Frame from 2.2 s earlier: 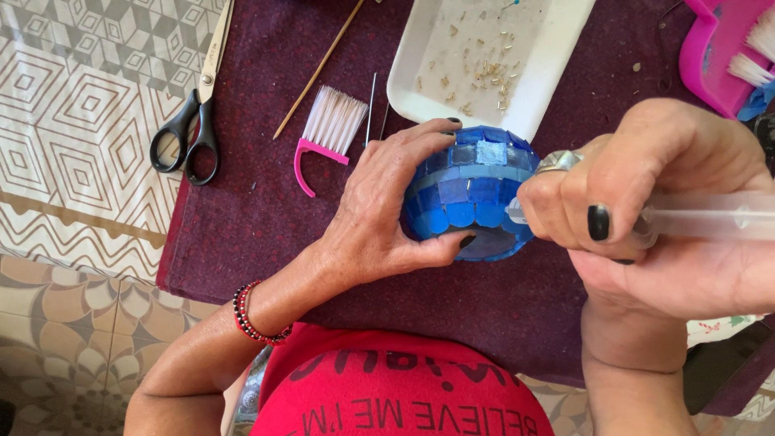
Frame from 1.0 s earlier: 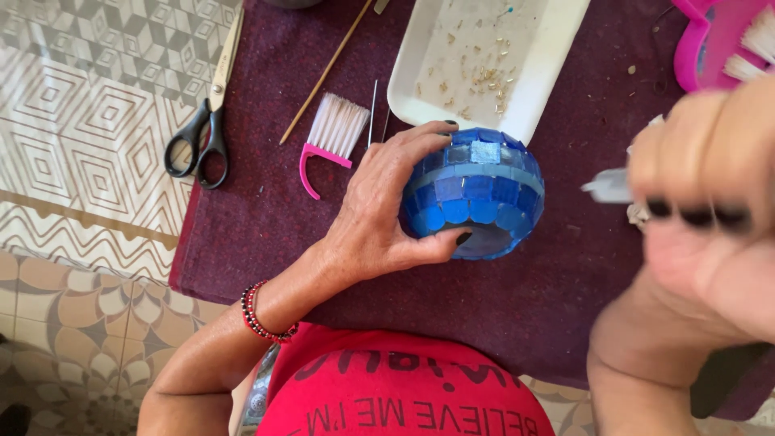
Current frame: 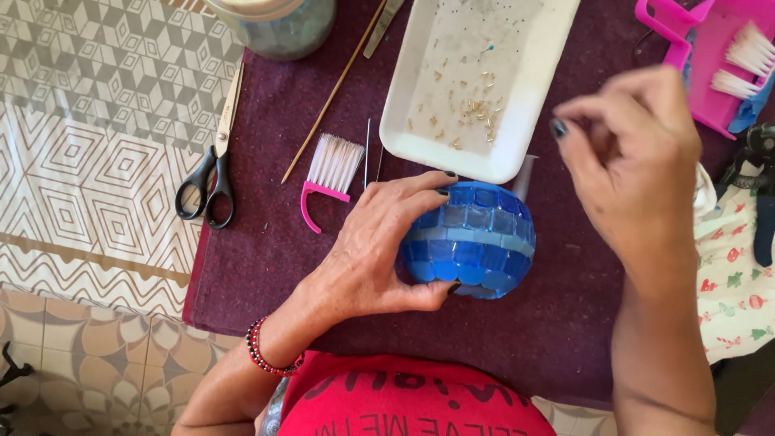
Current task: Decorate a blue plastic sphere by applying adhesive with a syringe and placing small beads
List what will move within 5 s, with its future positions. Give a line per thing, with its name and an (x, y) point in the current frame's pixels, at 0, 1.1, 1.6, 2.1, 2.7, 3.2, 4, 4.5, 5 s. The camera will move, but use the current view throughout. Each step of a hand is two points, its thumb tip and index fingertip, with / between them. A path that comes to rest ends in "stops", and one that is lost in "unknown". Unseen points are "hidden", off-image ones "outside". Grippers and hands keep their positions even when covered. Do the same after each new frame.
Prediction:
blue mosaic sphere bowl: (467, 240) (464, 230) (462, 229) (454, 229) stops
left hand: (453, 283)/(447, 200) (451, 273)/(441, 190) (449, 271)/(438, 186) stops
right hand: (566, 120)/(564, 111) (476, 114)/(467, 111) (472, 104)/(477, 104) (507, 248)/(491, 238) (496, 251)/(481, 242) (492, 250)/(477, 232) (503, 265)/(493, 252) (523, 281)/(510, 257) (500, 261)/(483, 257)

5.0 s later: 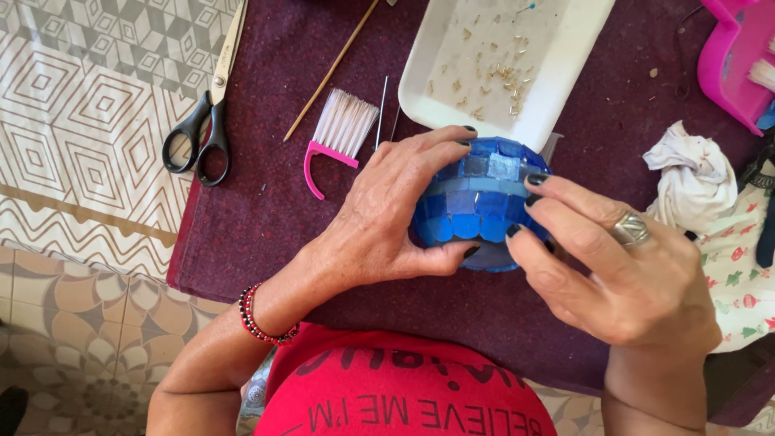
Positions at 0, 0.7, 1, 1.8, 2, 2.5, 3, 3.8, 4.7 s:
blue mosaic sphere bowl: (480, 203) (486, 202) (489, 210) (501, 211) (505, 203) (499, 195) (502, 190) (491, 191) (495, 194)
left hand: (471, 245)/(466, 150) (471, 246)/(466, 149) (472, 252)/(471, 159) (479, 277)/(461, 138) (478, 278)/(464, 141) (478, 276)/(448, 135) (477, 270)/(448, 135) (464, 250)/(436, 131) (461, 247)/(444, 137)
right hand: (535, 242)/(512, 236) (526, 328)/(550, 303) (528, 320)/(643, 273) (510, 260)/(574, 136) (518, 259)/(581, 136) (514, 262)/(553, 126) (517, 257)/(554, 138) (500, 252)/(548, 144) (499, 270)/(558, 144)

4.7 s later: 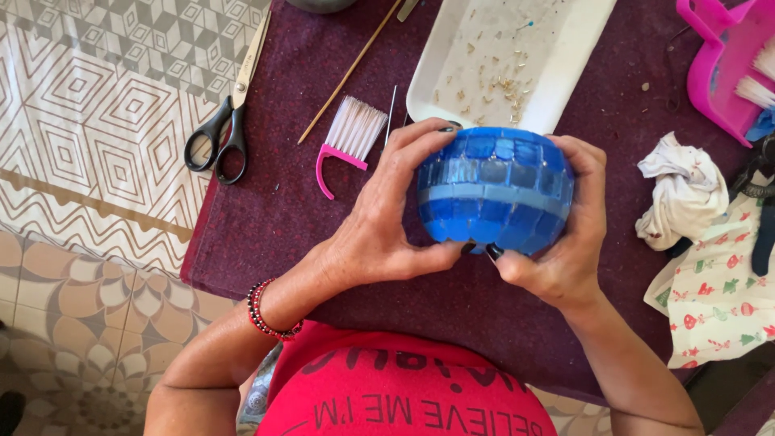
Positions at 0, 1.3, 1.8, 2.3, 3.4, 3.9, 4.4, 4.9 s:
blue mosaic sphere bowl: (495, 191) (509, 205) (505, 202) (521, 197) (497, 213) (498, 225) stops
left hand: (463, 242)/(448, 138) (472, 240)/(454, 154) (478, 241)/(447, 139) (484, 280)/(462, 124) (458, 249)/(472, 170) (468, 261)/(471, 192) (470, 251)/(476, 190) (461, 263)/(467, 187)
right hand: (499, 261)/(553, 146) (486, 269)/(575, 170) (475, 259)/(571, 190) (483, 257)/(663, 205) (474, 274)/(637, 225) (481, 282)/(643, 210) (471, 284)/(540, 207) (556, 300)/(618, 168)

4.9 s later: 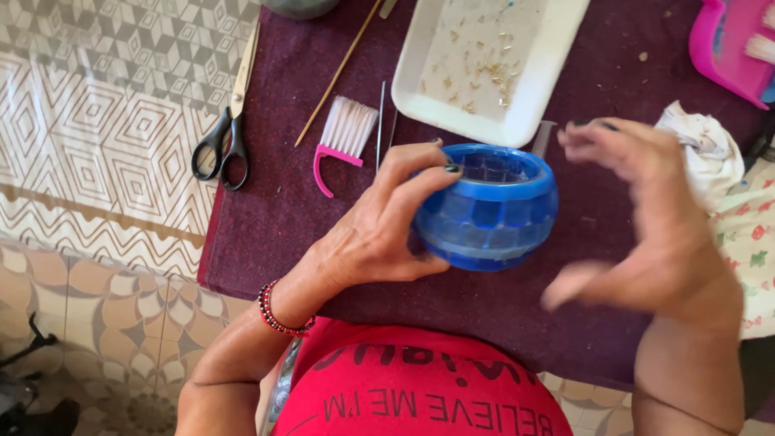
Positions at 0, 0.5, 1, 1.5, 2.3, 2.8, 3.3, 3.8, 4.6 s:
clear plastic syringe: (541, 142) (541, 142) (568, 196) (721, 214) (549, 195) (535, 199) (522, 201) (517, 204) (525, 209)
left hand: (456, 250)/(449, 173) (452, 275)/(418, 186) (451, 280)/(423, 183) (462, 247)/(458, 206) (467, 251)/(457, 205) stops
right hand: (549, 280)/(596, 140) (524, 204)/(550, 203) (556, 218)/(573, 231) (774, 189)/(750, 159) (670, 235)/(707, 242) (662, 227)/(687, 255) (666, 240)/(675, 260) (649, 266)/(657, 294) (645, 266)/(649, 302)

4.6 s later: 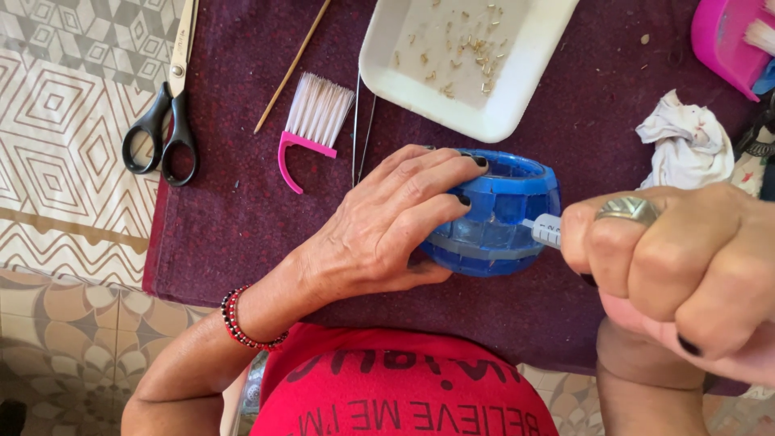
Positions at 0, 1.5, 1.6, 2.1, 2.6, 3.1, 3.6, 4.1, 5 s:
blue mosaic sphere bowl: (490, 213) (485, 212) (484, 212) (482, 197) (478, 185) (479, 185) (480, 187) (478, 189) (487, 191)
clear plastic syringe: (557, 231) (551, 170) stops
left hand: (466, 257)/(459, 211) (453, 262)/(472, 208) (453, 266)/(474, 208) (446, 232)/(472, 203) (452, 215)/(472, 203) stops
right hand: (757, 344)/(702, 348) (587, 111)/(590, 84) (586, 76)/(581, 46) (514, 64)/(489, 40) (519, 49)/(506, 0) (470, 69)/(457, 25) (499, 49)/outside (503, 33)/outside outside

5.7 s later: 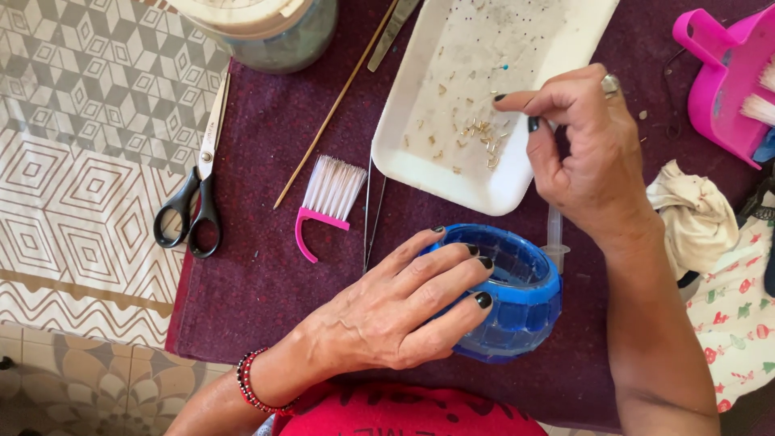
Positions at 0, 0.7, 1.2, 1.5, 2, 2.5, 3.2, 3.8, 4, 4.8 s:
left hand: (455, 313)/(478, 304) (461, 315)/(484, 309) (459, 313)/(481, 308) (459, 321)/(480, 306) (459, 313)/(481, 308) (458, 312)/(481, 308) (459, 313)/(482, 308) (461, 316)/(482, 310) (458, 314)/(480, 309) (460, 335)/(479, 302)
right hand: (547, 127)/(538, 110) (486, 101)/(506, 98) (532, 118)/(591, 95) (532, 120)/(592, 93) (527, 118)/(548, 106) (538, 111)/(532, 108) (545, 115)/(527, 101) (502, 116)/(509, 113) (507, 114)/(505, 121) (566, 141)/(610, 116)

